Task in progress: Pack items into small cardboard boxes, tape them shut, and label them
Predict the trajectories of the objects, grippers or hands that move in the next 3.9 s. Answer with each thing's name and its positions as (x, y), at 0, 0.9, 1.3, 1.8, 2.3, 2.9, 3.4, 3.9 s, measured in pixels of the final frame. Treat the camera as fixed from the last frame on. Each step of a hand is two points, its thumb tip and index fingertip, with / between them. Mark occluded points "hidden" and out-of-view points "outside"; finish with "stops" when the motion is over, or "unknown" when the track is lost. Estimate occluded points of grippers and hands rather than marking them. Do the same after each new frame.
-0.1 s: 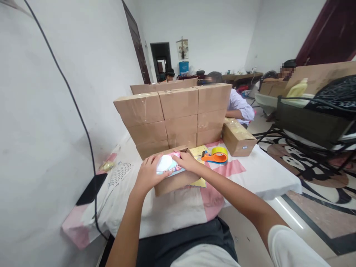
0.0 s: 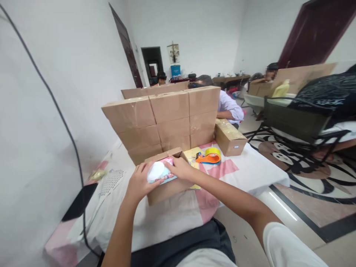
pack of wet wipes: (161, 171) (165, 174) (170, 173) (170, 171) (171, 170) (168, 171) (168, 171) hidden
small open cardboard box: (166, 182) (167, 183) (172, 181) (170, 177) (169, 176) (168, 176) (170, 176) (171, 174)
left hand: (161, 177)/(154, 162) (165, 180)/(158, 167) (166, 176)/(165, 168) (165, 172)/(163, 178) (172, 173)/(164, 184) (154, 182)/(140, 170) (162, 189)/(151, 170) (153, 174)/(141, 164)
right hand: (164, 162)/(167, 158) (179, 179)/(183, 181) (185, 173)/(183, 159) (186, 169)/(184, 166) (187, 168)/(184, 166) (188, 166)/(184, 165) (187, 167)/(184, 164) (193, 165)/(185, 159)

